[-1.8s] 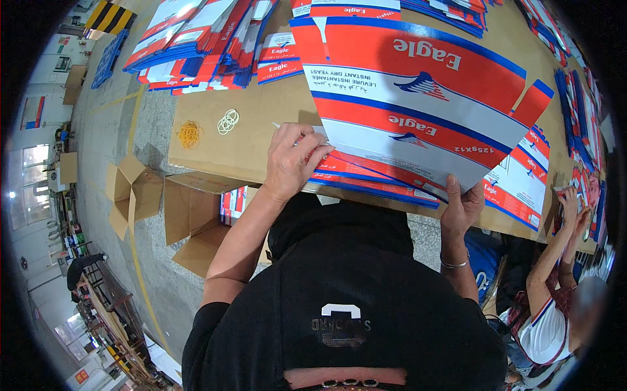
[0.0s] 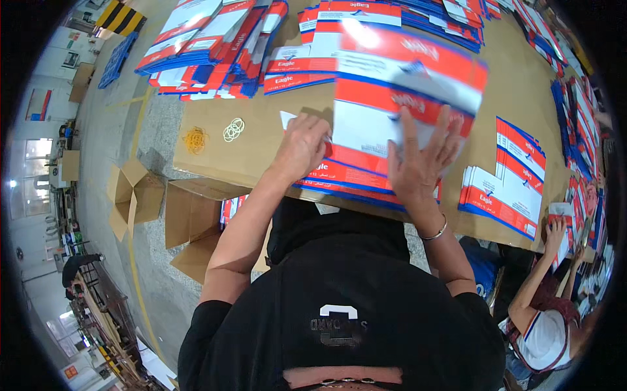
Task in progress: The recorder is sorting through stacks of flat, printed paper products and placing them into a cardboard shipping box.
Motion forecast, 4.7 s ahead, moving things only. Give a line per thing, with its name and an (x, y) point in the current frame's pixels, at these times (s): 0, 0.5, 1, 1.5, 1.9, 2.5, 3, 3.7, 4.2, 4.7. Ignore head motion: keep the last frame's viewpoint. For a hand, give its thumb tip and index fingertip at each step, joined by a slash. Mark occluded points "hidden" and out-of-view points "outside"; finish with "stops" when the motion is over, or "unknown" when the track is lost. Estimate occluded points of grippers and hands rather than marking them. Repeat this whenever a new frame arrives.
flat Eagle yeast carton: (400, 112) (402, 142) (409, 140) (404, 131) stops
left hand: (320, 140)/(325, 136) (331, 143)/(336, 139) (346, 144)/(344, 141) (347, 140)/(343, 136) (352, 140)/(349, 131) (351, 140)/(347, 131) (347, 140)/(343, 135) (342, 142)/(341, 137) stops
right hand: (397, 144)/(401, 117) (355, 152)/(346, 144) (357, 151)/(357, 148) (352, 149)/(352, 143) (348, 146)/(352, 138) (350, 145)/(355, 139) (351, 146)/(353, 142) (351, 148)/(350, 143) (352, 149)/(351, 143) (352, 152)/(349, 149)

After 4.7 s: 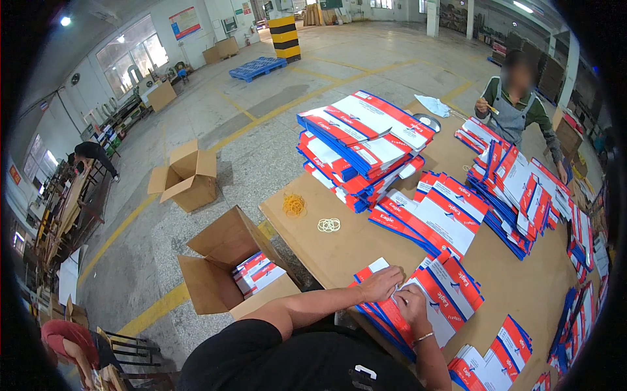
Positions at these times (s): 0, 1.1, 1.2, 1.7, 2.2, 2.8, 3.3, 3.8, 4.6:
flat Eagle yeast carton: (438, 301) (436, 306) (435, 306) (434, 301) (463, 234) (452, 230) stops
flat Eagle yeast carton: hidden hidden hidden hidden (418, 308) (429, 305) (435, 306) (446, 316) (447, 305)
left hand: (393, 286)/(398, 283) (391, 287)/(398, 281) (389, 286)/(397, 282) (388, 277)/(392, 276) (405, 235)/(410, 226) (382, 305)/(396, 280) (386, 302)/(399, 280) (390, 298)/(390, 289) (393, 291)/(395, 287)
right hand: (397, 297)/(397, 294) (395, 298)/(397, 290) (396, 298)/(398, 291) (454, 325)/(462, 323) (461, 300)/(465, 293) (447, 323)/(465, 317) (445, 338)/(458, 332) (446, 358)/(453, 351) (450, 349)/(456, 343)

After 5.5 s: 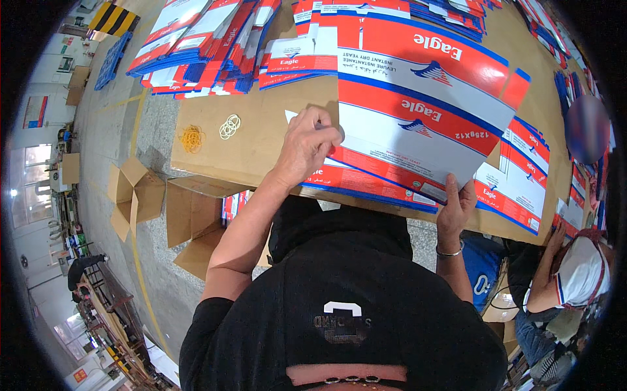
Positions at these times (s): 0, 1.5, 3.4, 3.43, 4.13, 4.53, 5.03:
flat Eagle yeast carton: (413, 119) (375, 34) (375, 34) (375, 34) (375, 34) hidden hidden
flat Eagle yeast carton: (362, 183) (398, 143) (407, 146) (407, 146) (404, 121) (377, 38) (364, 42)
left hand: (332, 141)/(332, 138) (335, 179)/(331, 139) (321, 157)/(321, 155) (321, 157)/(321, 155) (316, 151)/(327, 139) (334, 172)/(337, 146) (332, 180)/(334, 138)
right hand: (452, 177)/(453, 165) (447, 168)/(455, 157) (445, 190)/(447, 179) (445, 189)/(447, 178) (445, 162)/(443, 155) (424, 59)/(419, 62) (435, 170)/(450, 154)

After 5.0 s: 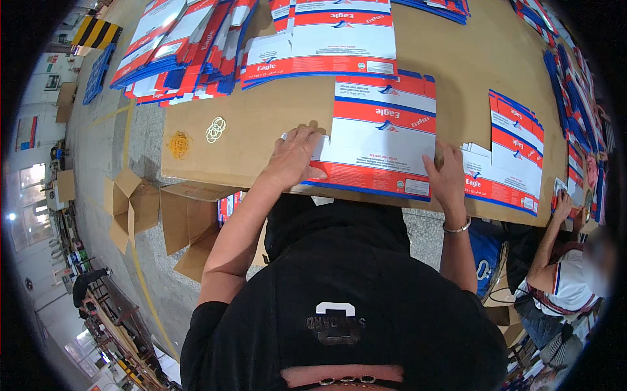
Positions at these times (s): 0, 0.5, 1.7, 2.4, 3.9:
flat Eagle yeast carton: (382, 139) (389, 140) (404, 128) (396, 126) (343, 35)
left hand: (321, 176)/(320, 133) (321, 176)/(325, 133) (323, 156)/(311, 148) (316, 154)/(311, 147) (319, 190)/(327, 135)
right hand: (426, 157)/(441, 140) (440, 157)/(443, 146) (449, 184)/(452, 168) (444, 184)/(448, 169) (447, 163)/(450, 151)

